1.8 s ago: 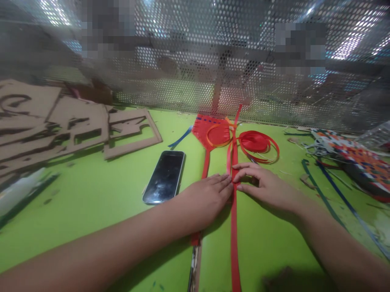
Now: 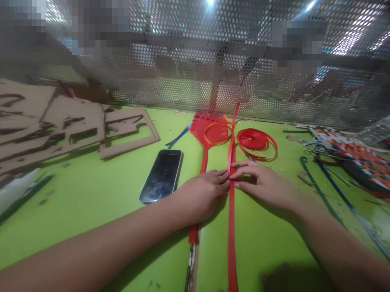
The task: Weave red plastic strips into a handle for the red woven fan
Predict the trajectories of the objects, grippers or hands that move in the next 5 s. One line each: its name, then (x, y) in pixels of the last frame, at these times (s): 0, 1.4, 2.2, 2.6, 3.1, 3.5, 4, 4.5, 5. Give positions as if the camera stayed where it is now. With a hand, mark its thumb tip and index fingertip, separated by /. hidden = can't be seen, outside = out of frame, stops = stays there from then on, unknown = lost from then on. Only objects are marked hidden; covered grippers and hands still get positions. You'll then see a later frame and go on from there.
left hand: (225, 193)/(234, 187) (223, 200)/(236, 187) (224, 200)/(236, 187) (225, 199)/(236, 187) (226, 201)/(236, 188) stops
right hand: (235, 182)/(230, 182) (239, 183)/(233, 166) (235, 183)/(233, 178) (236, 182)/(232, 175) (236, 183)/(231, 174) (238, 182)/(231, 171) (237, 182)/(233, 173) (238, 182)/(232, 169) (240, 181)/(233, 158)

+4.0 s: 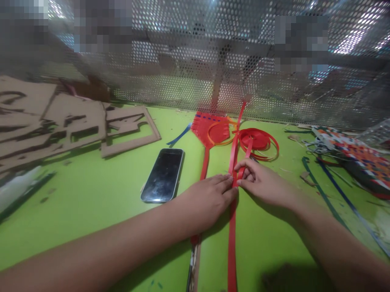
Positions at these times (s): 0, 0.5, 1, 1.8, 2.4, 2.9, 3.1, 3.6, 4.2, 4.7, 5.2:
right hand: (239, 181)/(234, 173) (240, 182)/(234, 169) (241, 181)/(234, 157) (239, 183)/(236, 181) (238, 183)/(235, 184) (238, 183)/(237, 183) (239, 183)/(238, 182) stops

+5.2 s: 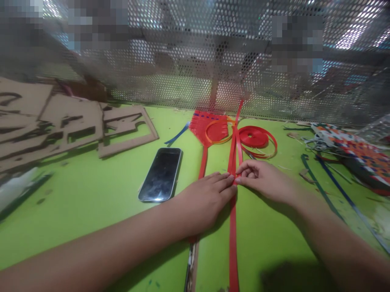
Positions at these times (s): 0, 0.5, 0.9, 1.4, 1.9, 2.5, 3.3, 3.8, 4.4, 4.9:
left hand: (227, 202)/(238, 187) (225, 202)/(237, 189) (225, 202)/(237, 188) (224, 202)/(237, 188) (226, 201)/(237, 189) (225, 202)/(238, 188) (225, 203)/(237, 188) (225, 203)/(237, 189) (220, 191)/(235, 181) (224, 195)/(233, 186)
right hand: (236, 181)/(237, 178) (237, 173)/(239, 166) (238, 178)/(238, 171) (239, 179)/(237, 170) (240, 184)/(235, 172) (239, 189)/(238, 172) (237, 193)/(239, 171) (238, 192)/(239, 170) stops

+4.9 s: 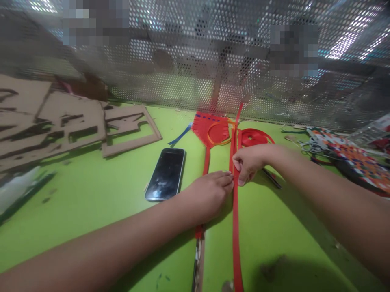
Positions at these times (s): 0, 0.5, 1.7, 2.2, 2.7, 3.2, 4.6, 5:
left hand: (226, 195)/(235, 186) (229, 195)/(233, 186) (230, 199)/(231, 194) (237, 202)/(231, 197) (239, 202)/(234, 187) (240, 203)/(236, 183) (236, 196)/(227, 200) (235, 193)/(229, 197)
right hand: (240, 190)/(239, 171) (241, 191)/(239, 171) (240, 191)/(239, 168) (241, 190)/(239, 167) (240, 186)/(238, 177) (238, 178)/(237, 176) (264, 158)/(259, 158) (279, 146)/(278, 146)

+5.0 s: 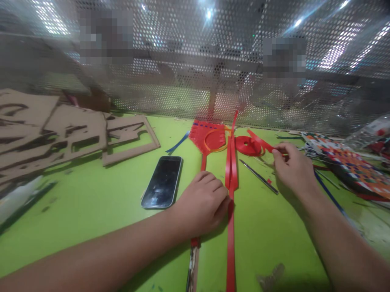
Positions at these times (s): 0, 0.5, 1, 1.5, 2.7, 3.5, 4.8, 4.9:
left hand: (230, 199)/(224, 203) (229, 199)/(234, 190) (230, 202)/(232, 197) (233, 205)/(235, 192) (239, 217)/(236, 188) (240, 221)/(237, 189) (242, 227)/(237, 193) (242, 227)/(237, 193)
right hand: (273, 152)/(272, 152) (272, 149)/(273, 147) (262, 156)/(263, 151) (236, 181)/(237, 182) (236, 185)/(238, 181) (238, 180)/(239, 182) (240, 183)/(234, 174) (240, 184)/(232, 174)

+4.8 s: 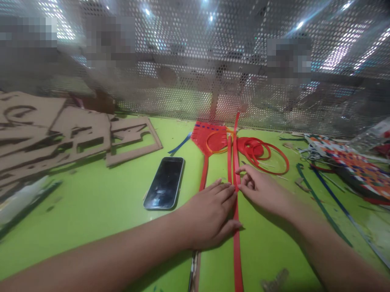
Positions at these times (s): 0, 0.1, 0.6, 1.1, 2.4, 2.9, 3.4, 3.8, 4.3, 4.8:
red woven fan: (208, 140) (208, 140) (208, 140) (208, 140) (208, 140) (209, 140) (208, 141) (208, 141) (210, 141) (208, 147)
left hand: (245, 230)/(240, 195) (245, 229)/(239, 195) (246, 231)/(240, 195) (247, 231)/(239, 194) (244, 228)/(240, 195) (222, 192)/(212, 172) (210, 186)/(211, 170) (206, 187)/(211, 171) (213, 190)/(217, 175) (215, 192)/(213, 192)
right hand: (243, 185)/(236, 176) (242, 186)/(234, 176) (239, 184)/(234, 181) (239, 184)/(234, 177) (236, 181)/(227, 175) stops

